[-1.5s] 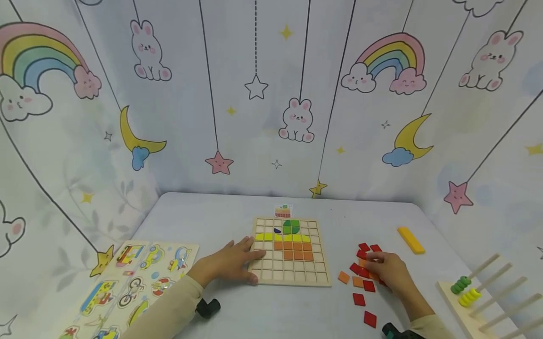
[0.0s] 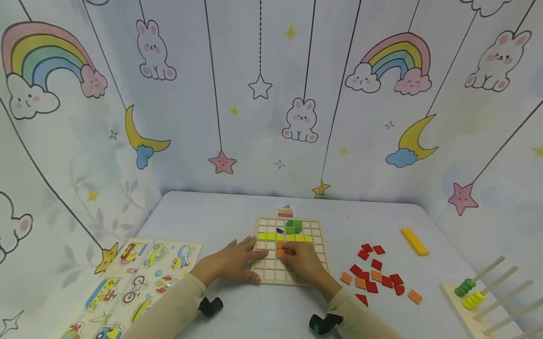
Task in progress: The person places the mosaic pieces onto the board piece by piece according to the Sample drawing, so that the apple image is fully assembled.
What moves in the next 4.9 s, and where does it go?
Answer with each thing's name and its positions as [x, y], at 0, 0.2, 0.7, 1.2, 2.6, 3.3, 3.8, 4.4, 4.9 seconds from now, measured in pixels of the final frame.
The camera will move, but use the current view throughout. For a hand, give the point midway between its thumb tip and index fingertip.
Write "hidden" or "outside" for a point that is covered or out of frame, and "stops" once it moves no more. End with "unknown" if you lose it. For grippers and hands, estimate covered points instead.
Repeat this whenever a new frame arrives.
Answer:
orange square tile: [346, 278] [346, 278] [346, 278] [346, 278] [290, 237] [270, 245] stops
orange square tile: [415, 297] [415, 297] [415, 297] [415, 297] [415, 297] [415, 297] [414, 297] [414, 297] [365, 272]
right hand: [283, 253] [289, 256] [332, 252] [362, 263] [294, 236] [272, 245] [368, 243] [417, 299] unknown

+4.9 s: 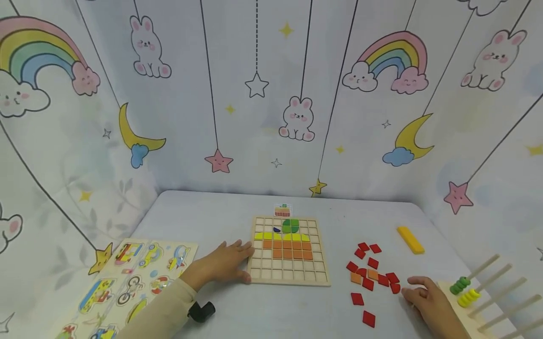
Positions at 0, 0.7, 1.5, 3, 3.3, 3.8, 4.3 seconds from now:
orange square tile: [361, 271] [296, 238] [266, 252] stops
orange square tile: [372, 275] [372, 275] [372, 275] [374, 273] [358, 250] [294, 226] [260, 242]

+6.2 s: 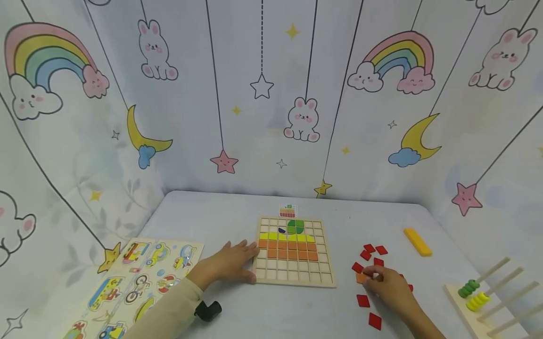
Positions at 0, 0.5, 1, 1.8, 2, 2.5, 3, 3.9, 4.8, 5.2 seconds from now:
orange square tile: [361, 278] [361, 276] [352, 256] [266, 250] [262, 252] stops
red square tile: [381, 250] [381, 250] [381, 250] [381, 250] [381, 250] [381, 250] [381, 250] [386, 244] [282, 249] [263, 262]
right hand: [365, 279] [364, 280] [352, 252] [267, 251] [263, 254] [332, 232] [412, 242] [388, 246] [284, 250] [263, 265]

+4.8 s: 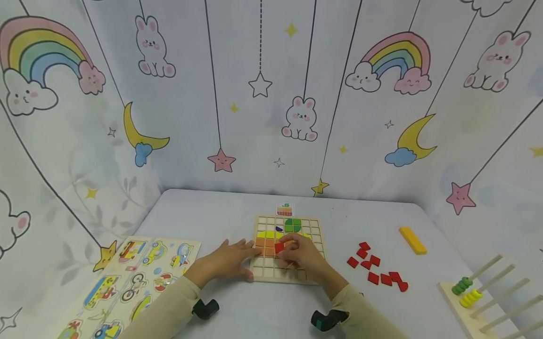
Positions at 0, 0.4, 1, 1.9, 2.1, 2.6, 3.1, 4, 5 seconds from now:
red square tile: [279, 248] [260, 260] stops
red square tile: [364, 246] [364, 246] [364, 246] [364, 246] [364, 246] [363, 245] [368, 236] [269, 260] [269, 261]
right hand: [281, 248] [260, 264] [260, 268] [363, 232] [370, 243] [366, 247] [369, 235] [270, 263] [381, 247]

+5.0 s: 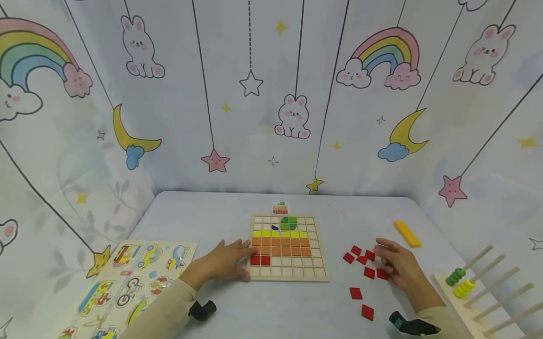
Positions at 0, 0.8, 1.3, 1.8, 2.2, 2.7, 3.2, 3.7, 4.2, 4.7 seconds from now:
red square tile: [370, 255] [372, 253] [365, 241] [320, 240] [280, 258] [276, 260] stops
red square tile: [356, 250] [356, 250] [356, 250] [356, 250] [356, 250] [356, 250] [356, 250] [356, 250] [353, 240] [328, 238]
right hand: [376, 242] [373, 256] [368, 237] [323, 240] [281, 260] [279, 265] [353, 236] [358, 253] [354, 238] [331, 239]

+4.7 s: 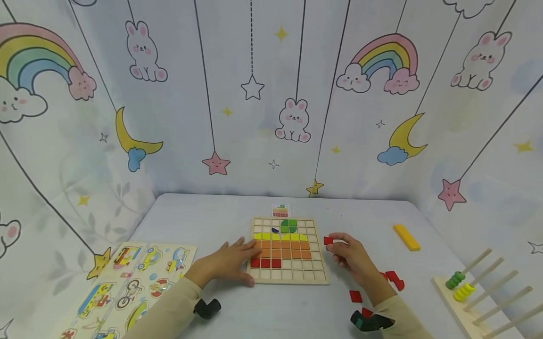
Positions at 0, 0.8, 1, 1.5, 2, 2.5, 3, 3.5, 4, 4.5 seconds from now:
red square tile: [328, 240] [287, 262] stops
red square tile: [349, 260] [349, 260] [349, 260] [349, 260] [348, 261] [352, 251] [336, 243] [307, 252] [298, 263] [297, 264]
right hand: [331, 241] [289, 265] [290, 265] [353, 250] [351, 261] [348, 253] [339, 243] [309, 253] [299, 266] [321, 256]

